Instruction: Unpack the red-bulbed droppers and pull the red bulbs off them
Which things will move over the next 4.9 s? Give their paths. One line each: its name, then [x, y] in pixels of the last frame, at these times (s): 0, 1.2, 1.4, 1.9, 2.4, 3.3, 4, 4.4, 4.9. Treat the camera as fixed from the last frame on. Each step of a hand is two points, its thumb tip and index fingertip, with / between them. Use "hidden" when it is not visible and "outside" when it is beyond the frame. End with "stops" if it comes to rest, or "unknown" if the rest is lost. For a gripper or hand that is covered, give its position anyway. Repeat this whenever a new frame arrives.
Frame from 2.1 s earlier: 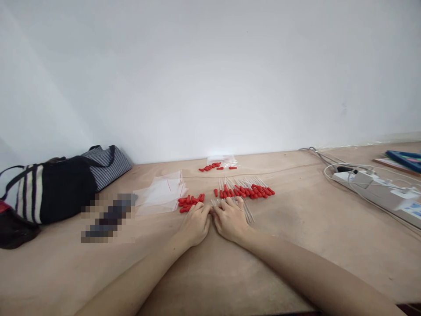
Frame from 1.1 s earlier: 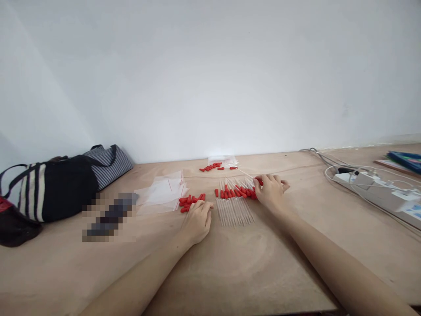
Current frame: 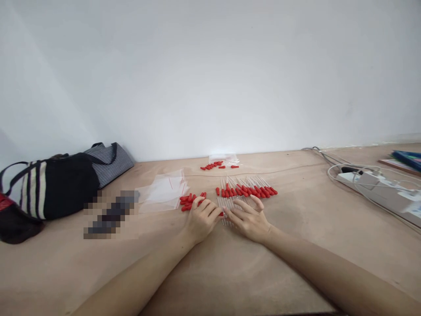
red dropper bulb: [221, 214] [196, 188] hidden hidden hidden hidden hidden hidden hidden
clear glass dropper: [225, 215] [231, 208] hidden hidden hidden hidden hidden hidden hidden
red dropper bulb: hidden hidden hidden hidden hidden [224, 204] [224, 210] [225, 213] [226, 215]
clear glass dropper: hidden hidden hidden hidden [229, 182] [219, 186] [230, 211] [230, 214] [231, 215]
left hand: [223, 214]/[220, 214] [193, 191]/[194, 186] [198, 191]/[198, 190] [208, 214]/[212, 215] [213, 212]/[217, 214] [228, 195]/[228, 202] [223, 211]/[224, 211] [218, 211]/[221, 216] [215, 214]/[222, 216]
right hand: [234, 214]/[223, 212] [231, 206]/[229, 210] [221, 208]/[217, 207] [214, 216]/[214, 212] [228, 187]/[232, 190] [227, 201]/[228, 205] [236, 209]/[228, 208] [238, 212]/[231, 214] [236, 214]/[232, 216]

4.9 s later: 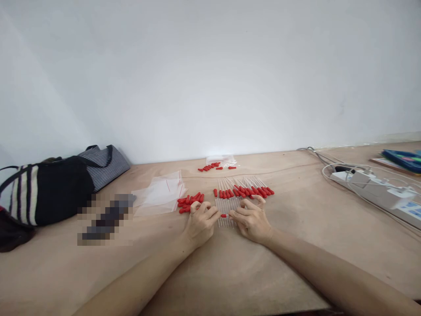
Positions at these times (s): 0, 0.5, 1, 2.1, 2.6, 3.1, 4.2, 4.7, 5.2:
red dropper bulb: [224, 216] [211, 211] [189, 187] [199, 181] [199, 181] hidden hidden hidden hidden
clear glass dropper: [229, 216] [231, 208] [237, 204] hidden hidden hidden hidden hidden hidden
red dropper bulb: [215, 193] [215, 193] [215, 193] [215, 193] [216, 191] hidden [205, 193] stops
red-bulbed glass dropper: hidden hidden hidden hidden hidden hidden [221, 191] [219, 188] [219, 178]
left hand: [213, 215]/[220, 218] [205, 209]/[210, 210] [194, 190]/[192, 192] [212, 197]/[211, 193] [214, 196]/[213, 197] [209, 191]/[210, 189] [195, 190]/[193, 193] [225, 192]/[217, 194] [215, 188]/[215, 191]
right hand: [234, 215]/[230, 217] [239, 207]/[235, 209] [239, 206]/[233, 203] [235, 206]/[232, 203] [236, 204]/[234, 202] [239, 204]/[235, 203] stops

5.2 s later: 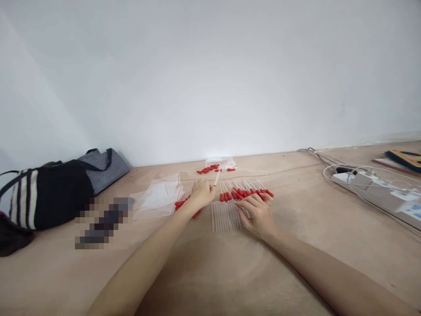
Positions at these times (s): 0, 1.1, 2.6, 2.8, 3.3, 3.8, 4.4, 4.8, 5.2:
red-bulbed glass dropper: [216, 182] [216, 226] [206, 217] [204, 219] hidden hidden hidden hidden hidden
red-bulbed glass dropper: hidden [221, 197] [221, 197] [221, 197] [221, 194] [219, 189] [217, 214] [218, 220] [200, 213]
left hand: [213, 191]/[213, 194] [214, 222]/[214, 229] [207, 219]/[206, 215] [205, 212]/[206, 211] [223, 195]/[217, 197] [220, 194]/[218, 198] [217, 219]/[217, 216] [215, 221]/[215, 224] [197, 214]/[199, 217]
right hand: [239, 206]/[235, 206] [231, 222]/[227, 224] [232, 213]/[230, 214] [224, 220]/[226, 218] [223, 220]/[225, 217] [235, 206]/[233, 205] [230, 212]/[226, 213] [229, 219]/[228, 221] [242, 210]/[238, 212]

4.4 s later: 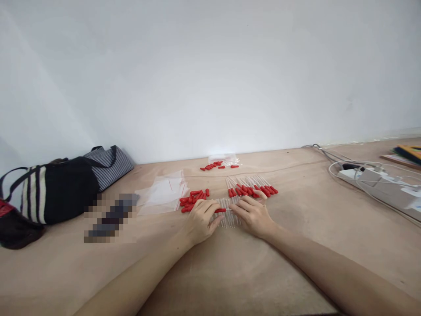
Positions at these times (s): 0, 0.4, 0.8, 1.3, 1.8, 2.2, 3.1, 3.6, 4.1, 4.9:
red-bulbed glass dropper: [221, 210] [223, 216] [204, 208] [188, 213] hidden hidden hidden hidden hidden hidden
red-bulbed glass dropper: hidden hidden hidden hidden hidden hidden hidden [220, 215] [223, 219] [191, 201]
left hand: [221, 214]/[221, 211] [219, 216]/[219, 220] [201, 210]/[203, 212] [193, 211]/[188, 214] [200, 217]/[195, 215] [199, 212]/[196, 212] unknown
right hand: [234, 208]/[230, 209] [234, 214]/[232, 216] [246, 206]/[242, 208] [238, 206]/[236, 211] [228, 213]/[231, 211] [228, 215]/[230, 208] [250, 195]/[248, 196] [231, 218]/[226, 213] [237, 218]/[229, 220] [244, 207]/[234, 205]

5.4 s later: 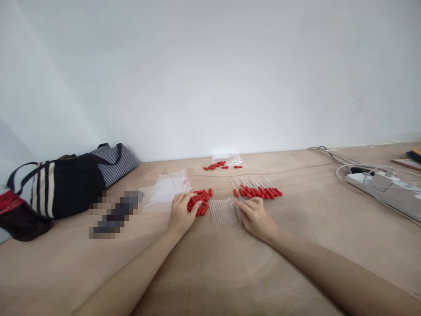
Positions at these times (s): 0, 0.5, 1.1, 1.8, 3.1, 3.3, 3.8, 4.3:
red-bulbed glass dropper: hidden hidden [249, 191] [240, 195] [229, 215] [219, 211] [192, 196] hidden
left hand: [200, 202]/[199, 198] [226, 242]/[230, 212] [228, 242]/[232, 212] [229, 211]/[232, 210] [224, 213]/[223, 218] [217, 211]/[218, 213] [193, 196]/[195, 191] [198, 195]/[196, 194]
right hand: [243, 210]/[234, 205] [235, 218]/[228, 209] [249, 196]/[249, 195] [243, 199]/[247, 202] [242, 214]/[240, 215] [253, 206]/[246, 205] [265, 207]/[256, 206] [258, 207]/[250, 207]

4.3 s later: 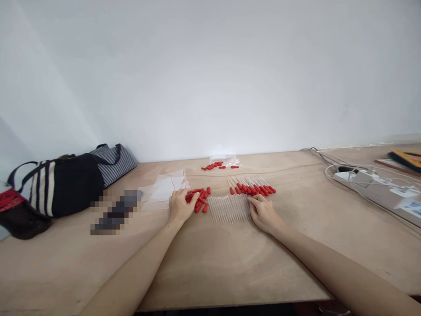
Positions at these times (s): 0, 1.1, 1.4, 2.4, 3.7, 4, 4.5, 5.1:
red-bulbed glass dropper: hidden [251, 189] [229, 207] [226, 210] hidden hidden hidden hidden
red-bulbed glass dropper: hidden hidden hidden [233, 190] [233, 190] [233, 185] [219, 204] [226, 212]
left hand: [197, 193]/[195, 193] [226, 202]/[230, 202] [229, 199]/[234, 208] [226, 210]/[225, 213] [228, 189]/[223, 194] [235, 187]/[227, 188] [217, 206]/[216, 208] [224, 210]/[224, 215]
right hand: [253, 204]/[246, 204] [252, 190]/[249, 189] [230, 214]/[228, 209] [235, 210]/[234, 212] [255, 199]/[251, 206] [257, 195]/[253, 196] [240, 203]/[236, 194] [235, 211]/[232, 213]

